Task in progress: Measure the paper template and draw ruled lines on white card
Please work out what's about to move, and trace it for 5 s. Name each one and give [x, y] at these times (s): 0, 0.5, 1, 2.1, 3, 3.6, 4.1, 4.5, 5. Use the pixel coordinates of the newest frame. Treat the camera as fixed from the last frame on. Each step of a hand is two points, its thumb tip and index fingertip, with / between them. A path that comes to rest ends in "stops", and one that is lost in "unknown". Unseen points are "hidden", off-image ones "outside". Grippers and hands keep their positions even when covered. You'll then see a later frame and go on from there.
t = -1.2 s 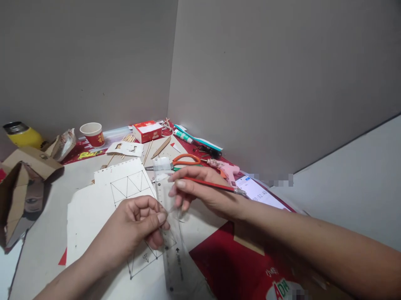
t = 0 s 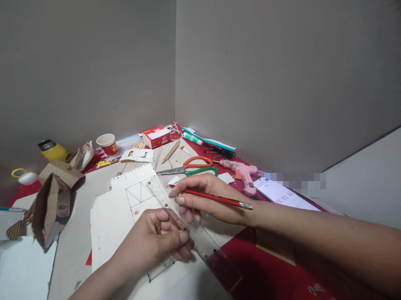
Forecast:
clear plastic ruler: [187, 225] [187, 227] [182, 222] [184, 223] [147, 204] [138, 220] [137, 235] stops
red pencil: [213, 197] [211, 198] [211, 195] [206, 192] [201, 176] [207, 206] [194, 222] [195, 226] [194, 232]
left hand: [200, 234]/[186, 236] [201, 232]/[191, 239] [194, 223]/[189, 229] [191, 223]/[185, 231] [143, 204]/[149, 197] [137, 218]/[139, 213] [134, 236]/[136, 228] [133, 239]/[139, 228] [133, 244]/[140, 226]
right hand: [173, 199]/[173, 201] [171, 201]/[171, 202] [172, 198]/[169, 199] [172, 196]/[170, 195] [174, 187]/[175, 182] [187, 196]/[180, 196] [181, 220]/[172, 218] [186, 225]/[171, 223] [182, 229]/[171, 226]

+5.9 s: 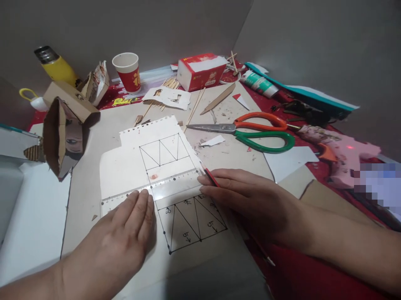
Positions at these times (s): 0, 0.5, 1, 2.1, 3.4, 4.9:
clear plastic ruler: [151, 196] [148, 198] [146, 199] [141, 186] [42, 248] [127, 167]
red pencil: [236, 212] [231, 215] [234, 220] [247, 261] [191, 56] [249, 131]
paper template with triangle drawing: [162, 197] [162, 197] [162, 197] [162, 197] [173, 142] [191, 88]
left hand: [131, 226]/[153, 204] [129, 223]/[150, 204] [126, 223]/[151, 201] [128, 205]/[135, 191] [39, 285]/[54, 217] [114, 179]/[123, 173]
right hand: [216, 202]/[197, 194] [222, 204]/[197, 198] [219, 206]/[199, 197] [221, 267]/[199, 229] [188, 58]/[181, 44] [212, 120]/[196, 128]

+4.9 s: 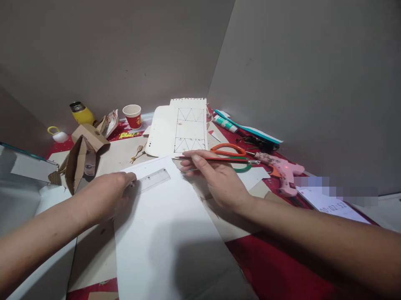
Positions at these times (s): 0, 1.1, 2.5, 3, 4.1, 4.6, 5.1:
clear plastic ruler: [135, 186] [162, 209] [166, 214] [139, 199] [143, 205] [149, 209] [149, 212]
red pencil: [212, 159] [210, 199] [221, 186] [229, 185] [207, 212] [208, 213] [198, 221]
left hand: [125, 195]/[131, 191] [165, 205]/[155, 176] [166, 236]/[166, 201] [123, 213]/[133, 204] [162, 241]/[157, 204] [147, 211]/[151, 207] [152, 198]/[146, 182]
right hand: [191, 153]/[183, 157] [186, 189]/[176, 185] [187, 180]/[186, 173] [202, 171]/[194, 167] [192, 205]/[180, 196] [192, 205]/[182, 194] [189, 220]/[179, 202]

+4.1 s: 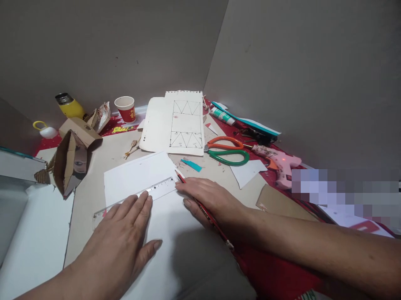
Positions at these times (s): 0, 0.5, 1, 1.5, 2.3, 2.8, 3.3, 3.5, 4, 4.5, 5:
clear plastic ruler: [137, 203] [144, 206] [144, 209] [145, 216] [132, 179] [138, 179] [139, 177] [138, 178] stops
red pencil: [203, 208] [204, 209] [194, 217] [198, 231] [204, 237] [204, 244] [221, 216] [196, 128] [157, 139] [160, 141] [164, 138]
left hand: [157, 239]/[152, 201] [141, 209]/[146, 204] [147, 195]/[140, 178] [160, 218]/[150, 186] [154, 197]/[149, 176] [163, 193]/[154, 175] [162, 198]/[152, 175] [162, 198]/[150, 176] [164, 200]/[152, 175] [165, 201]/[153, 176] unknown
right hand: [187, 201]/[176, 192] [188, 201]/[177, 190] [185, 216]/[174, 198] [188, 228]/[176, 207] [192, 235]/[177, 212] [191, 242]/[177, 216] [198, 210]/[176, 203] [166, 137]/[158, 147] [143, 151]/[144, 153] [147, 156]/[149, 156] [147, 149]/[151, 151]

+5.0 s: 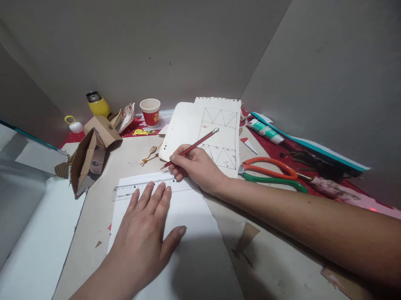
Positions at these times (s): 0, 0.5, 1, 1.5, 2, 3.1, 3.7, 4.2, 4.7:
red pencil: [190, 148] [185, 152] [180, 155] [177, 153] [180, 151] [202, 146] [215, 144] [229, 256] [228, 261]
right hand: [167, 158]/[172, 161] [168, 168]/[170, 170] [165, 171]/[166, 174] [164, 170]/[166, 173] [169, 170]/[170, 172] [188, 166]/[189, 169] [200, 163]/[200, 166] [192, 229]/[179, 225] [195, 235]/[183, 234]

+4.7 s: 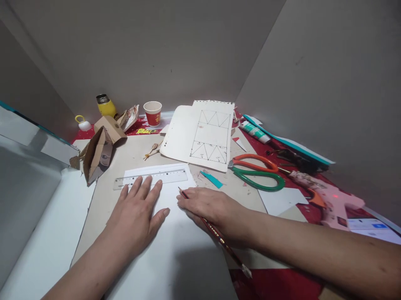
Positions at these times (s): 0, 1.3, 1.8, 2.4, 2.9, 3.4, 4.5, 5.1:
clear plastic ruler: [151, 179] [143, 179] stops
red pencil: [214, 231] [215, 230] [213, 163] [191, 147] [191, 144] [163, 149] [140, 153] [154, 148]
right hand: [189, 213]/[179, 213] [192, 213]/[178, 210] [172, 162]/[164, 162] [166, 146]/[160, 153] [165, 143]/[160, 149] [149, 162]/[149, 164] [134, 168]/[135, 170] [150, 164]/[151, 167]

